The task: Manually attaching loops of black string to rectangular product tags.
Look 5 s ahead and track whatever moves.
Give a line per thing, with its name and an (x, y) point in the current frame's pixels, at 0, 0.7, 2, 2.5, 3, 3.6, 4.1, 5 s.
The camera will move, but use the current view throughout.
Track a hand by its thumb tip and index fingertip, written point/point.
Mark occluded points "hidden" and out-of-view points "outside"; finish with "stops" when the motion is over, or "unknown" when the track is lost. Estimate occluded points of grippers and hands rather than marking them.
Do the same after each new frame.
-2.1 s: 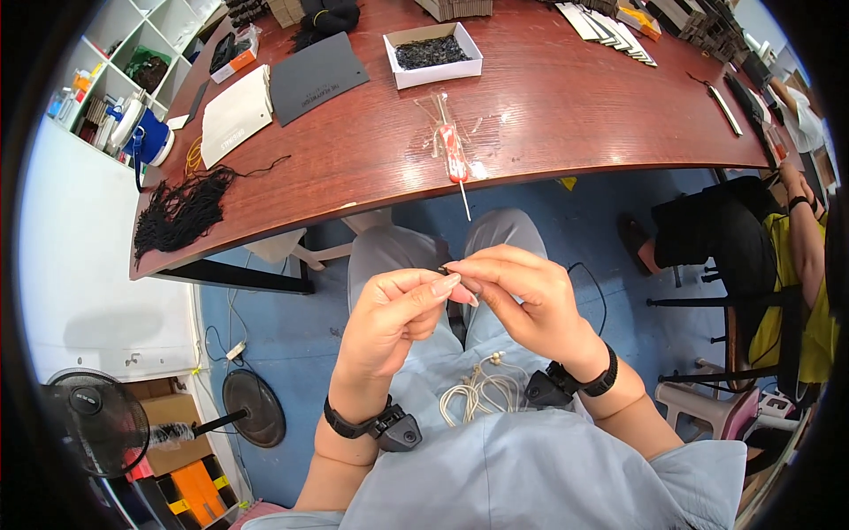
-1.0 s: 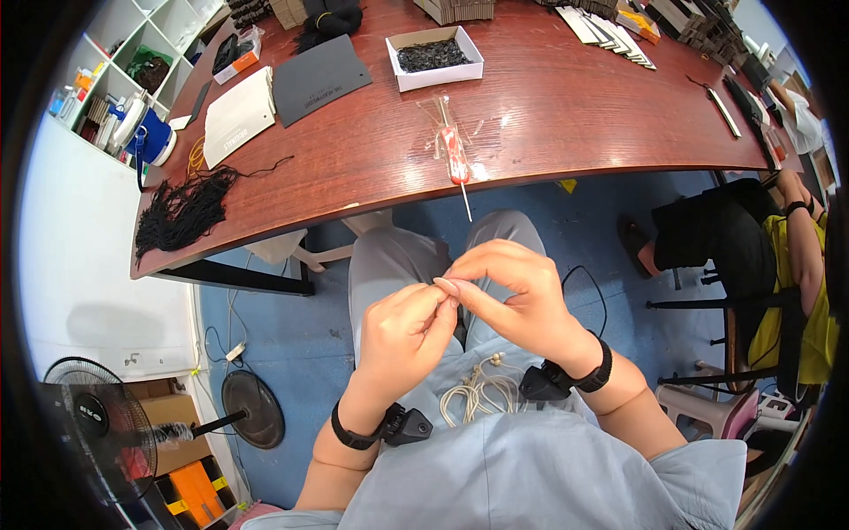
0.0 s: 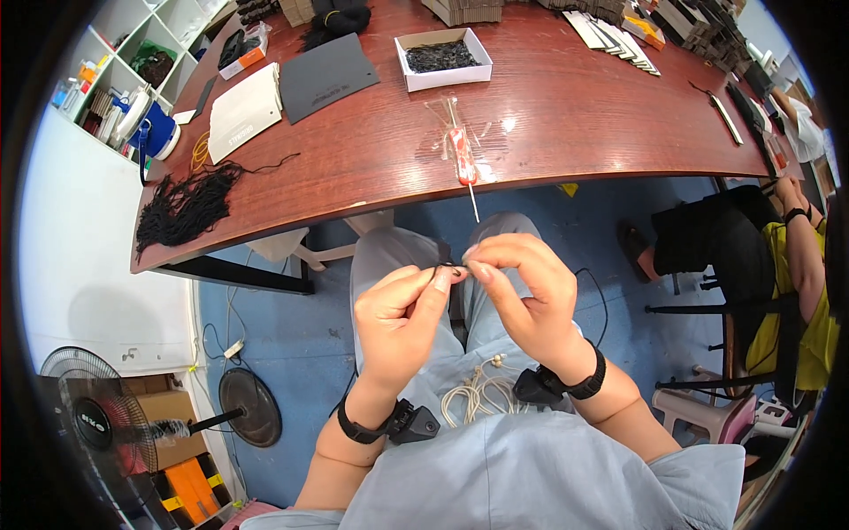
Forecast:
black string: (448, 266) (451, 299) (448, 281) (459, 279) (462, 288) (475, 265) (460, 283) (464, 298)
left hand: (447, 277)/(455, 269) (405, 283)/(430, 282) (437, 285)/(456, 292) (445, 293)/(465, 295) (450, 297)/(470, 306) (458, 284)/(460, 288) (458, 291)/(458, 261) (466, 301)/(477, 304)
right hand: (476, 267)/(482, 260) (478, 260)/(461, 265) (474, 292)/(466, 264) (469, 289)/(463, 267) (477, 279)/(472, 267) (505, 248)/(499, 257) (485, 268)/(487, 261) (482, 282)/(469, 288)

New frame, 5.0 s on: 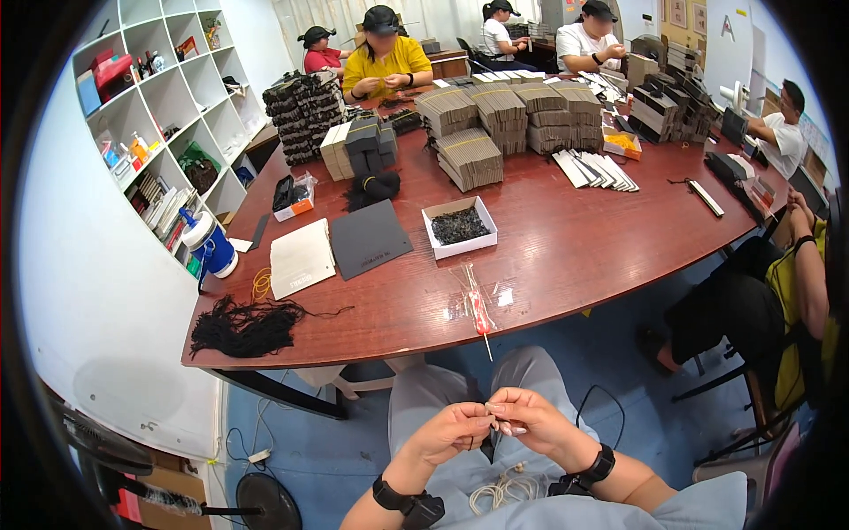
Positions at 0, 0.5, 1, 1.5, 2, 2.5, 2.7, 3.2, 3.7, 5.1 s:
black string: (486, 416) (481, 401) (485, 391) (484, 391) (491, 395) (484, 400) (482, 399) (485, 401) (482, 404) (477, 415)
left hand: (487, 419)/(496, 420) (479, 405)/(483, 400) (483, 405)/(480, 398) (479, 401)/(484, 392) (476, 401)/(484, 391) (470, 404)/(471, 391) (469, 405)/(470, 392) (471, 409)/(475, 396) (468, 410)/(471, 393) (448, 405)/(453, 400)
right hand: (499, 403)/(489, 409) (508, 370)/(500, 362) (480, 409)/(483, 383) (494, 396)/(496, 387) (514, 374)/(502, 366) (499, 397)/(484, 403) (496, 400)/(483, 402) (496, 401)/(485, 399) (498, 407)/(487, 401) (493, 425)/(493, 422)

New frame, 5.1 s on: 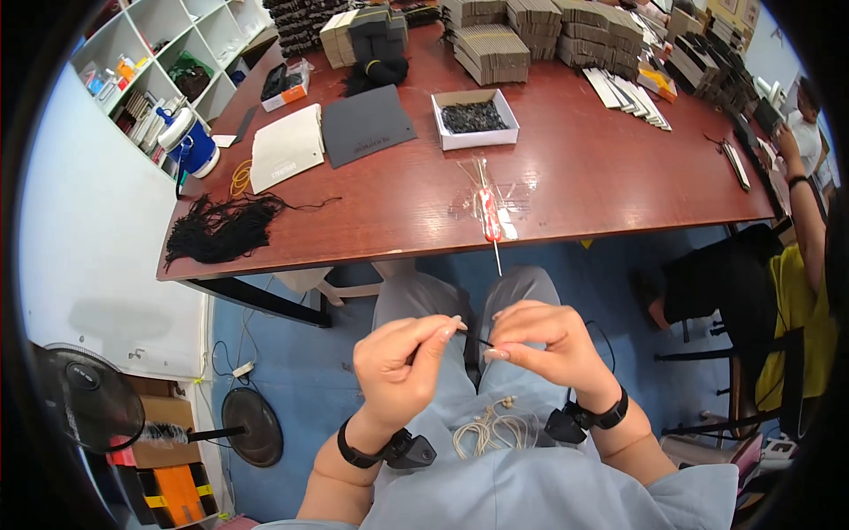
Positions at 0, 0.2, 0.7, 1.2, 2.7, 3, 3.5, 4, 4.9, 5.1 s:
black string: (478, 339) (488, 330) (501, 336) (475, 331) (523, 325) (527, 319) (529, 323) (524, 323) hidden hidden
white rectangular tag: hidden hidden hidden hidden (303, 166) (326, 143) (389, 142) (407, 162) (495, 322) (495, 298)
dark gray rectangular tag: hidden hidden hidden hidden hidden hidden (391, 132) (429, 157) (489, 298) hidden
left hand: (445, 324)/(451, 318) (453, 327)/(458, 316) (441, 297)/(452, 279) (405, 281)/(417, 259) (298, 174)/(304, 153) (317, 166)/(315, 137) (377, 156)/(379, 128) (392, 169)/(391, 150) (522, 320)/(523, 323) (508, 299)/(511, 294)
right hand: (495, 354)/(494, 349) (514, 347)/(510, 343) (545, 361)/(544, 362) (533, 367)/(530, 365) (528, 326)/(510, 332) (532, 322)/(515, 327) (535, 324)/(518, 327) (529, 326)/(512, 329) (514, 289)/(504, 283) (507, 265)/(502, 257)

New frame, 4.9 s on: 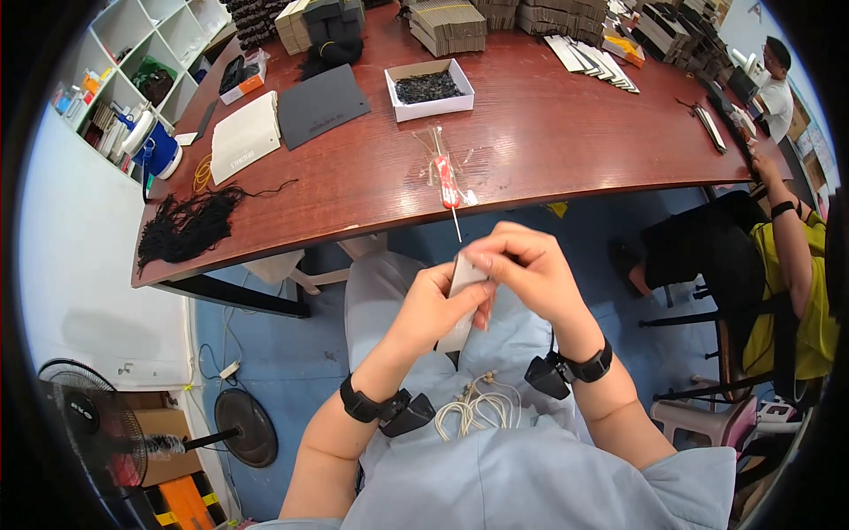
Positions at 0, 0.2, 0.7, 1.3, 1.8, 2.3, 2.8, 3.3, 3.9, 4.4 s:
black string: hidden hidden hidden (459, 237) (473, 242) (468, 259) (469, 265) (498, 251) (488, 236) (481, 265)
white rectangular tag: (462, 294) (461, 269) (455, 267) (453, 243) (452, 242) (461, 278) (462, 280) (461, 298) (455, 309) (456, 310)
dark gray rectangular tag: (454, 269) hidden hidden hidden hidden (487, 266) hidden hidden hidden (475, 255)
left hand: (491, 291)/(492, 294) (476, 269)/(479, 264) (461, 261)/(466, 236) (449, 238)/(460, 226) (451, 237)/(462, 227) (460, 285)/(465, 273) (459, 288)/(464, 274) (461, 305)/(475, 293) (460, 311)/(476, 305) (458, 308)/(469, 305)
right hand: (478, 257)/(467, 252) (470, 233)/(465, 226) (467, 239)/(459, 229) (474, 243)/(452, 236) (488, 246)/(482, 218) (490, 243)/(477, 244) (473, 249)/(464, 249) (535, 216)/(524, 233) (497, 263)/(488, 180) (499, 226)/(487, 209)

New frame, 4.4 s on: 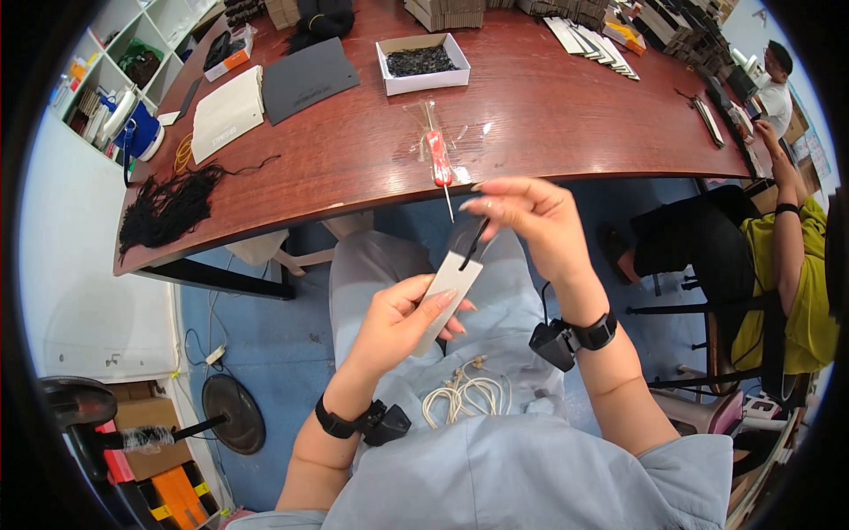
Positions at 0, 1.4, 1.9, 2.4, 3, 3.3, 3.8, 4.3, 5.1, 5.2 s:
white rectangular tag: (446, 294) (592, 44) (589, 36) hidden hidden hidden hidden hidden hidden hidden
black string: (249, 167) (249, 167) (249, 167) (296, 196) (377, 246) (361, 234) (370, 268) (412, 252) (434, 262) (433, 263)
left hand: (448, 292)/(460, 289) (359, 273)/(384, 268) (315, 265)/(324, 252) (265, 163)/(254, 161) (456, 324)/(450, 317) (332, 243)/(333, 244) (336, 219)/(342, 221) (406, 270)/(407, 271) (428, 270)/(433, 269) (430, 271)/(432, 270)
right hand: (494, 205)/(481, 187) (595, 47)/(597, 70) (581, 25)/(599, 18) (527, 139)/(524, 104) (441, 232)/(394, 264) (401, 265)/(386, 270) (411, 294)/(402, 279) (420, 264)/(397, 255) (450, 263)/(424, 260) (452, 258)/(426, 256)

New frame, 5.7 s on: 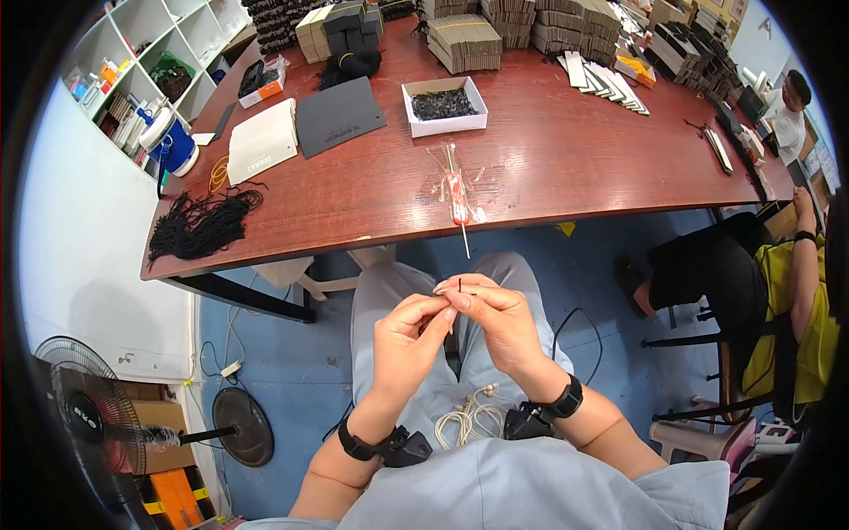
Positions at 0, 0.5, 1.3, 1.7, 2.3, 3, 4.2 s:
black string: (459, 286) (451, 276) (418, 266) (443, 277) stops
small black safety pin: hidden hidden (434, 253) (458, 261) (455, 266) (457, 268) (457, 275)
left hand: (450, 309)/(455, 299) (443, 296)/(450, 284) (413, 285)/(421, 271) (433, 296)/(435, 283) stops
right hand: (461, 298)/(447, 289) (459, 104)/(461, 96) (451, 243)/(435, 176) (458, 276)/(448, 199) (460, 281)/(442, 201) (454, 295)/(431, 212) (462, 287)/(452, 262)

